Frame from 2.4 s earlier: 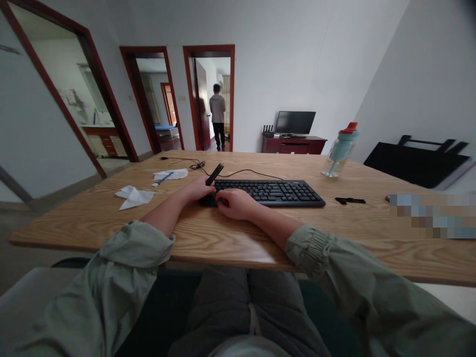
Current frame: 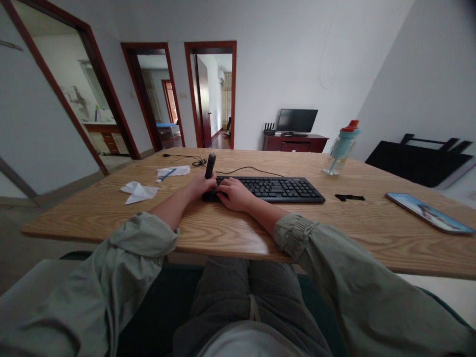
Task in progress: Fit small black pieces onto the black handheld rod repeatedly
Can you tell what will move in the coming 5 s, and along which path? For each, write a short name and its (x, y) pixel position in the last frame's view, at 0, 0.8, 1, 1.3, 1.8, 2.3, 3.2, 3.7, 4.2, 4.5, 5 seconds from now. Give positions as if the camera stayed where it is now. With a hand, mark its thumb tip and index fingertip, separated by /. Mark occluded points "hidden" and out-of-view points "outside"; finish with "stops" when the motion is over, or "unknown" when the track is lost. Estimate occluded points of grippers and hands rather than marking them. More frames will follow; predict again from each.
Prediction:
black rod-shaped keycap puller: (210, 167) (201, 160) (202, 161) (200, 160) (203, 162) (203, 162) (213, 168) (217, 175) (228, 172) (229, 173) (225, 174)
small black keycap: hidden hidden (233, 181) (292, 160) (366, 183) (349, 197) hidden hidden hidden hidden hidden
left hand: (215, 185)/(212, 180) (213, 178)/(206, 174) (212, 177)/(205, 174) (209, 176)/(204, 173) (210, 178)/(205, 176) (209, 178)/(205, 176) (211, 186)/(209, 183) (213, 191)/(221, 184) (217, 194)/(219, 189) (219, 194)/(219, 187) (221, 191)/(219, 187)
right hand: (219, 195)/(215, 193) (226, 191)/(218, 182) (234, 185)/(231, 183) (291, 164)/(287, 161) (367, 182)/(365, 186) (348, 199)/(351, 200) (291, 173)/(291, 176) (214, 179)/(216, 181) (224, 173)/(230, 182) (225, 173)/(231, 183) (221, 177)/(227, 183)

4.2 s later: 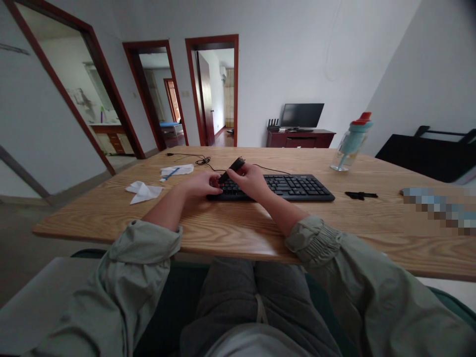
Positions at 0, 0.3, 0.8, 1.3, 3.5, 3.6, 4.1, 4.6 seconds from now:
black rod-shaped keycap puller: (231, 171) (233, 171) (228, 173) (224, 173) (236, 179) (240, 176) (244, 176) (241, 179)
right hand: (228, 171)/(234, 180) (229, 171)/(235, 181) (225, 175)/(231, 181) (220, 178)/(224, 179) (227, 179)/(227, 182) (231, 176)/(232, 184) (233, 175)/(237, 187) (231, 182)/(232, 182)

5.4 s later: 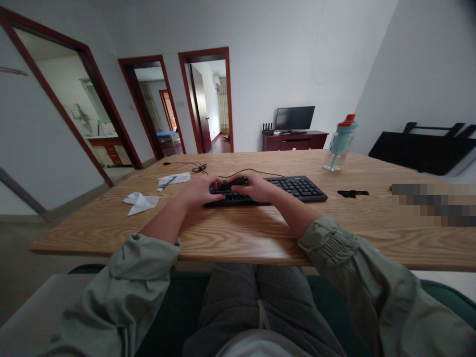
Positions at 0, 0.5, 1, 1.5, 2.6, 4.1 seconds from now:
black rod-shaped keycap puller: (233, 183) (230, 181) (221, 180) (218, 174) (214, 173) (209, 168)
left hand: (224, 196)/(221, 187) (224, 189)/(229, 185) (216, 188)/(218, 188) (216, 188)/(215, 192) (216, 188)/(213, 190) (212, 181)/(210, 185)
right hand: (233, 188)/(227, 184) (232, 187)/(228, 184) (217, 201)/(215, 201) (216, 201)/(212, 200) (216, 201)/(212, 199) (216, 199)/(211, 195)

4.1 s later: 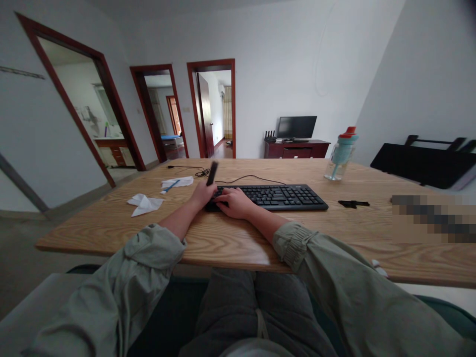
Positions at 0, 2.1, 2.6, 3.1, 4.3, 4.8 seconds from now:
black rod-shaped keycap puller: (212, 174) (198, 166) (196, 166) (200, 166) (233, 179) (233, 188)
small black keycap: hidden (365, 205) (360, 204) (356, 202) hidden hidden
left hand: (215, 186)/(213, 189) (203, 180)/(200, 182) (203, 180)/(200, 182) (207, 178)/(201, 181) (222, 195)/(222, 187) (213, 204)/(214, 199)
right hand: (218, 204)/(212, 200) (368, 205)/(368, 210) (364, 203)/(367, 206) (359, 206)/(361, 207) (225, 179)/(229, 182) (220, 189)/(225, 192)

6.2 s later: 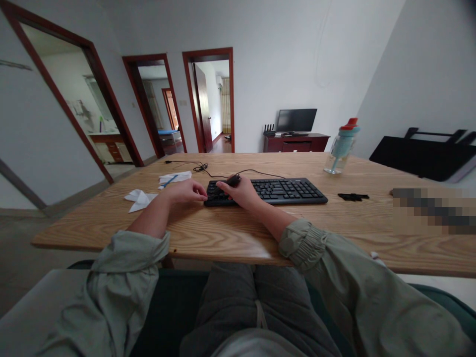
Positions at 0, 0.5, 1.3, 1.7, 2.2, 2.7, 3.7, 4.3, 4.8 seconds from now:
left hand: (207, 199)/(205, 200) (207, 200)/(205, 200) (206, 200)/(206, 200) (206, 203)/(206, 205) (209, 205)/(205, 200) (207, 200)/(208, 200) (208, 199)/(208, 200) (206, 203)/(208, 204) (215, 200)/(213, 194)
right hand: (217, 184)/(224, 189) (215, 188)/(221, 189) (216, 190)/(222, 189) (219, 198)/(221, 194) (221, 200)/(223, 194) (219, 190)/(225, 190) (218, 188)/(225, 188) (219, 195)/(222, 192) (221, 196)/(221, 191)

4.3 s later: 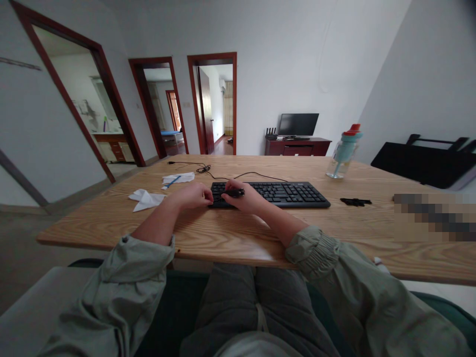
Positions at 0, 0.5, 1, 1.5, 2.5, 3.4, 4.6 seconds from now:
black rod-shaped keycap puller: (234, 192) (233, 190) (230, 184) (219, 178) (211, 175) (175, 162) (203, 161)
left hand: (210, 204)/(211, 205) (219, 201)/(216, 195) (226, 191)/(229, 185) (214, 185)/(214, 186) (214, 183)/(212, 186) (193, 168)/(187, 170) (210, 171)/(208, 173)
right hand: (223, 196)/(226, 194) (226, 198)/(225, 192) (227, 192)/(228, 189) (216, 203)/(212, 199) (214, 201)/(213, 202) (219, 199)/(214, 192) unknown

